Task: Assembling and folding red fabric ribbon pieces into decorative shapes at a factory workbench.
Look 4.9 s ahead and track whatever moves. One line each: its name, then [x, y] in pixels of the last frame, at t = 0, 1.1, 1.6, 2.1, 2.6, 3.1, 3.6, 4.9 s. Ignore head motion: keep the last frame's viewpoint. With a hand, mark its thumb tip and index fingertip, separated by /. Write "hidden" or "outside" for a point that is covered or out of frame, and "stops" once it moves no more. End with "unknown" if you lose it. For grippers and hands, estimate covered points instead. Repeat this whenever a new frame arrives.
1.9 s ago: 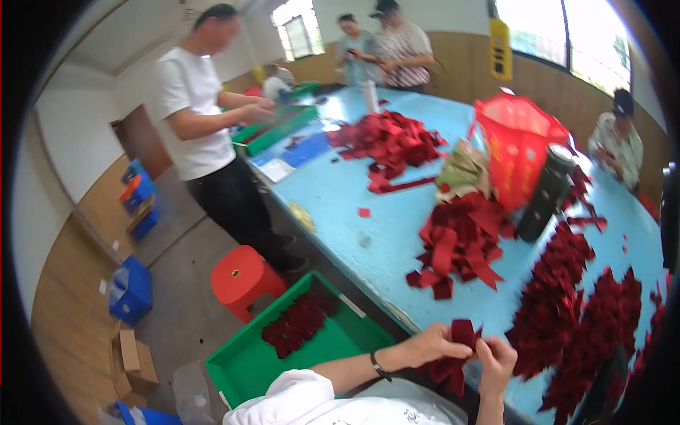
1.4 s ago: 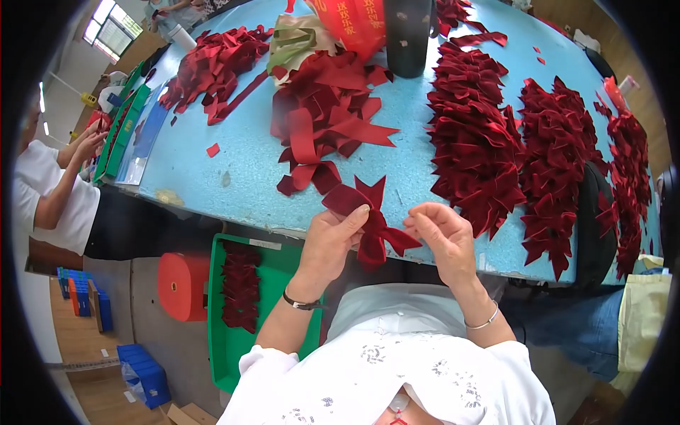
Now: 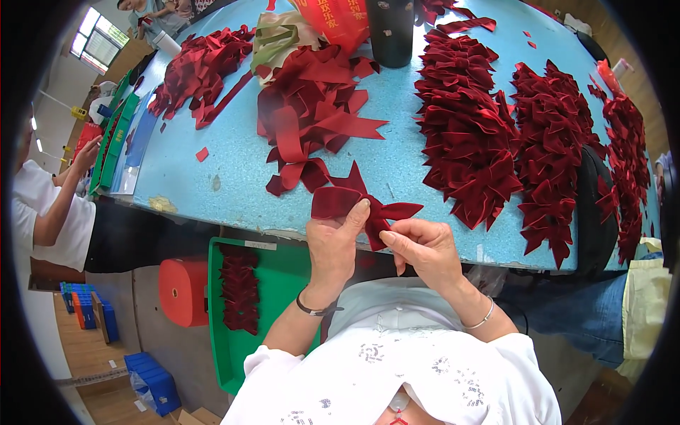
dark red ribbon bow: [367, 210] [370, 211] [350, 205] [344, 204] [356, 214] [360, 217] [365, 226] [384, 258]
left hand: [364, 204]/[364, 204] [378, 212]/[375, 208] [357, 205]/[353, 199] [351, 204]/[345, 201] [361, 216]/[356, 210] [361, 222]/[355, 214] [375, 234]/[367, 222] [390, 253]/[392, 248]
right hand: [386, 236]/[387, 237] [387, 238]/[402, 218] [394, 227]/[394, 222] [388, 241]/[386, 249] [377, 240]/[375, 250] [423, 211]/[417, 214] [398, 223]/[396, 223] [398, 209]/[397, 197]

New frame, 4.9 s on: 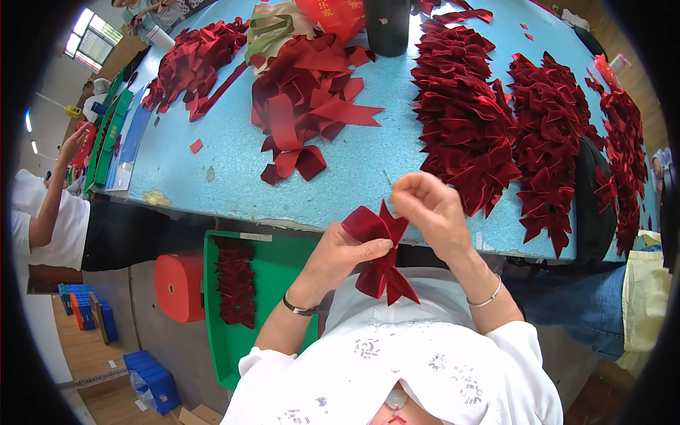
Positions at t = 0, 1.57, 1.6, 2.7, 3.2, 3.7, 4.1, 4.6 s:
dark red ribbon bow: [380, 246] [357, 219] [357, 219] [355, 208] [340, 210] [194, 286] [222, 335] [234, 329]
left hand: [387, 241]/[389, 236] [348, 199]/[356, 216] [348, 199]/[355, 215] [352, 209]/[341, 195] [340, 206]/[330, 194] [208, 273]/[205, 273] [228, 328]/[227, 333] [239, 329]/[237, 331]
right hand: [394, 196]/[393, 184] [389, 237]/[388, 231] [390, 235]/[389, 228] [407, 205]/[400, 214] [382, 215]/[379, 218] [416, 213]/[411, 221] [415, 207]/[409, 213] [404, 221]/[401, 226]

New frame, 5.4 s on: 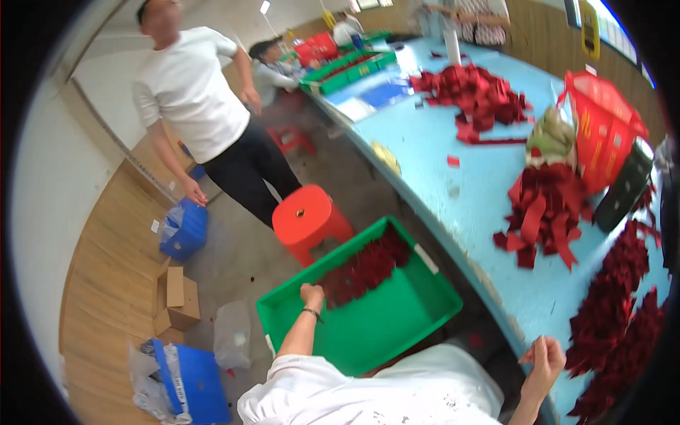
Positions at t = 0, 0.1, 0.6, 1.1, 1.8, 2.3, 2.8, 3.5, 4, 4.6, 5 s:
red ribbon strip with notched ends: [563, 244] [563, 244] [563, 244] [559, 234] [575, 134] [621, 106] [590, 284] [546, 341] [510, 395] outside [532, 405]
left hand: [316, 286]/[314, 286] [324, 275]/[320, 272] [498, 214]/[501, 206] [554, 213]/[556, 206] [554, 79]/[556, 76] [573, 18]/[570, 3] [644, 251]/[651, 275] [571, 274]/[576, 269] [558, 287]/[562, 283] outside/[556, 424] [543, 380]/[539, 380]
right hand: [543, 339]/[537, 345] [545, 343]/[539, 349] [549, 350]/[546, 355] [547, 362]/[544, 367] [545, 360]/[544, 363] [569, 323]/[581, 313] [507, 358]/[527, 311] [520, 403]/[510, 411] outside [534, 424]/outside outside

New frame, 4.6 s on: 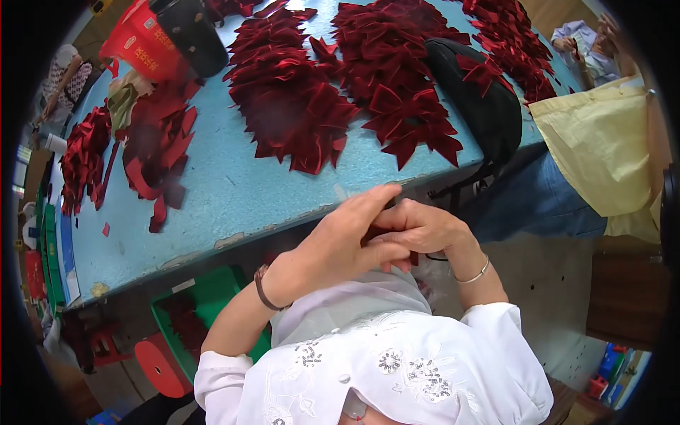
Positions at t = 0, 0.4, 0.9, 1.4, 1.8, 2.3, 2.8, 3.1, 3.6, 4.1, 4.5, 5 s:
red ribbon strip with notched ends: [395, 250] [353, 228] [373, 224] [455, 207] [474, 230] [286, 256] [255, 224] [236, 223] [222, 249] [247, 236] [239, 250] [233, 235]
left hand: [389, 237]/[391, 203] [302, 224]/[303, 225] [296, 253]/[296, 258] [312, 267]/[316, 260] [298, 273]/[297, 257] [298, 254]/[301, 230] [206, 205]/[215, 206] [223, 234]/[229, 217] [216, 230]/[222, 202] [247, 235]/[231, 201] [240, 226]/[232, 204] [219, 222]/[226, 204]
right hand: [376, 234]/[374, 244] [407, 229]/[408, 236] [444, 181]/[447, 202] [579, 144]/[563, 166] [561, 132]/[543, 147] [290, 225]/[294, 220] [271, 239]/[260, 233] [251, 240]/[244, 233] [236, 215]/[238, 199] [238, 213]/[240, 222] [234, 221]/[226, 221] [236, 221]/[234, 216]

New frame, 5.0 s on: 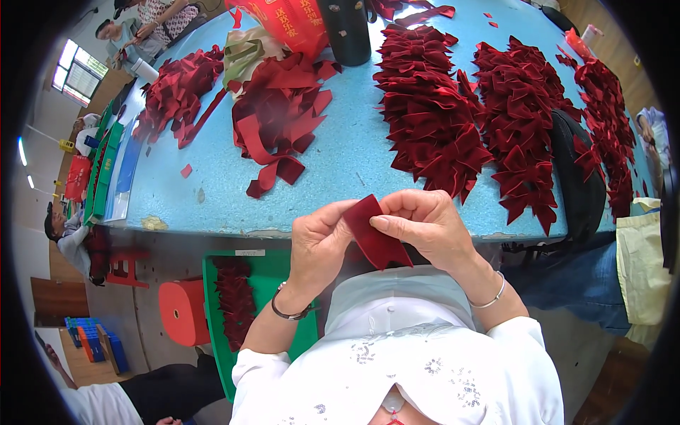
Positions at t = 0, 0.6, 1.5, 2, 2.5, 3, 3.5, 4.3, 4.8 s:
red ribbon strip with notched ends: [375, 236] [372, 235] [356, 225] [357, 226] [357, 231] [360, 244] [354, 249] [349, 255] [376, 268]
left hand: [358, 216]/[366, 201] [352, 215]/[358, 203] [337, 204]/[343, 195] [336, 201]/[339, 201] [334, 207]/[337, 214] [339, 230]/[344, 227] [332, 228]/[341, 233] [323, 239]/[326, 233] [351, 256]/[354, 240]
right hand: [379, 222]/[373, 216] [375, 224]/[376, 218] [363, 232]/[357, 223] [363, 229]/[364, 230] [363, 229]/[367, 235] [371, 234]/[373, 242] [383, 244]/[371, 243] [371, 235]/[365, 245] [382, 271]/[371, 253]

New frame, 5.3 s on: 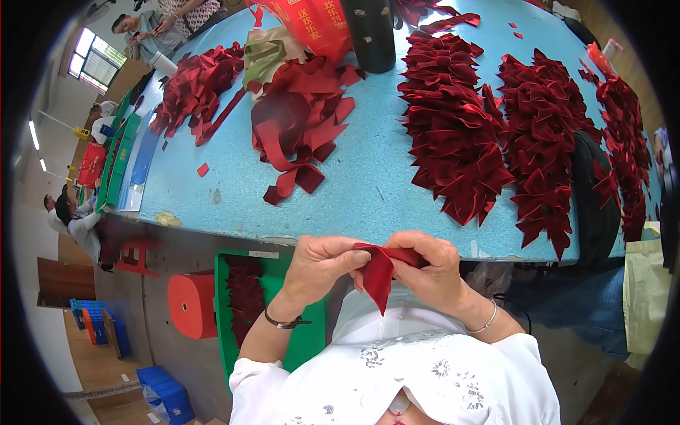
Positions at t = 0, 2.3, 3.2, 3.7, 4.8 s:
red ribbon strip with notched ends: [379, 271] [362, 251] [384, 249] [392, 249] [333, 335]
left hand: [364, 255]/[373, 250] [349, 225]/[363, 217] [373, 240]/[378, 227] [377, 241]/[383, 227] [309, 348]/[316, 342]
right hand: [386, 263]/[387, 249] [401, 262]/[411, 248] [378, 259]/[391, 251] [389, 265]/[403, 262] [345, 322]/[342, 305]

